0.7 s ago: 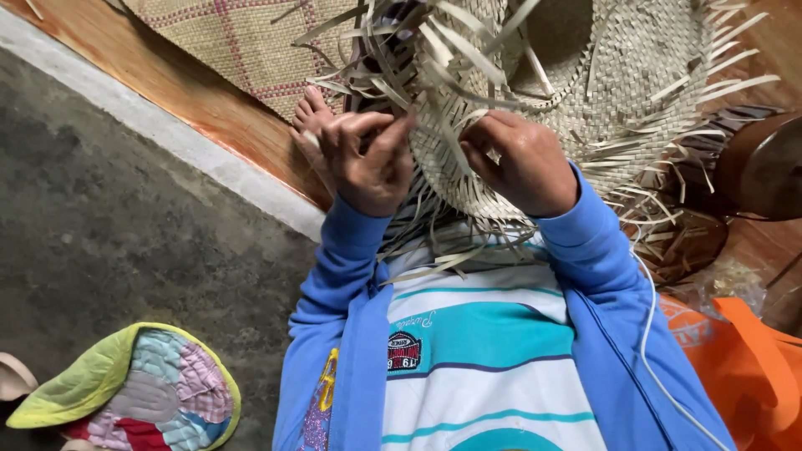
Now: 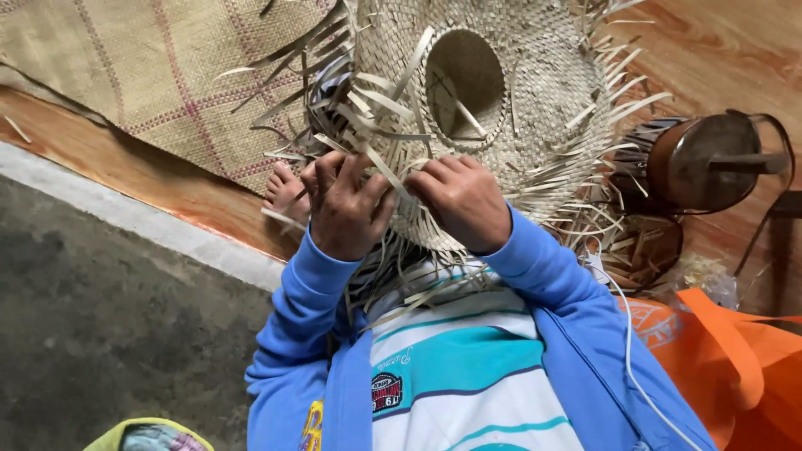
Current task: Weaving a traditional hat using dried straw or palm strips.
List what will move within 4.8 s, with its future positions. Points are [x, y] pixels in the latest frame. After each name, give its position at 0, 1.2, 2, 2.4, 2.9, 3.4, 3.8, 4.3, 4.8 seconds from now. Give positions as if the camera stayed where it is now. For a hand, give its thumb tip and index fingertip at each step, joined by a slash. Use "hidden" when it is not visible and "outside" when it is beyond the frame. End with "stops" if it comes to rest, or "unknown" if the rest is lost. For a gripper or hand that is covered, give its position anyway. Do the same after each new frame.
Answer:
woven straw hat: [470, 94] [460, 85] [446, 81] [450, 82] [454, 83] [456, 80] [450, 92] [454, 83] [465, 87]
left hand: [393, 181]/[384, 188] [310, 166]/[254, 140] [373, 177]/[373, 183] [357, 183]/[348, 176] [329, 163]/[352, 184] [352, 183]/[357, 178] [356, 181]/[358, 182] [349, 175]/[358, 179] [340, 188]/[357, 182]
right hand: [409, 184]/[413, 182] [516, 123]/[511, 110] [394, 208]/[383, 200] [379, 185]/[371, 183] [386, 176]/[381, 178] [386, 165]/[384, 163] [358, 174]/[355, 178] [380, 190]/[372, 194] [392, 183]/[389, 182]

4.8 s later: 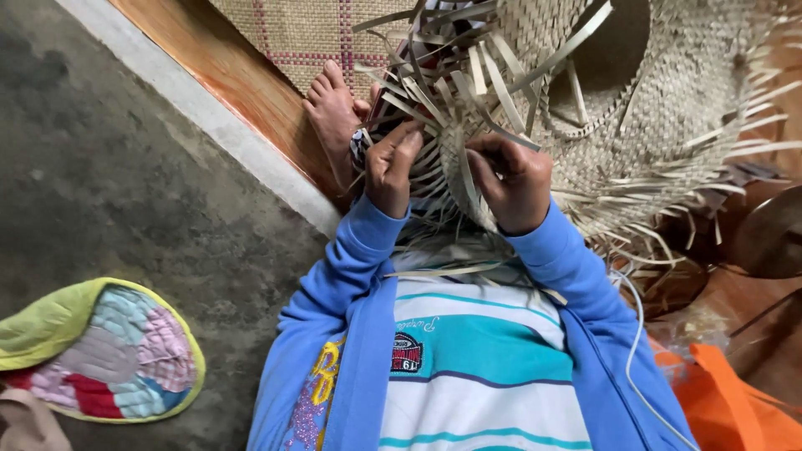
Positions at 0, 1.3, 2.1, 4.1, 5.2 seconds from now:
woven straw hat: [595, 75] [589, 114] [589, 115] [680, 66] [575, 132]
left hand: [414, 135]/[433, 135] [447, 152]/[443, 143] [444, 32]/[389, 1] unknown
right hand: [472, 151]/[470, 149] [465, 148]/[469, 153] [465, 156]/[475, 154] [494, 145]/[490, 146] [447, 204]/[447, 198]

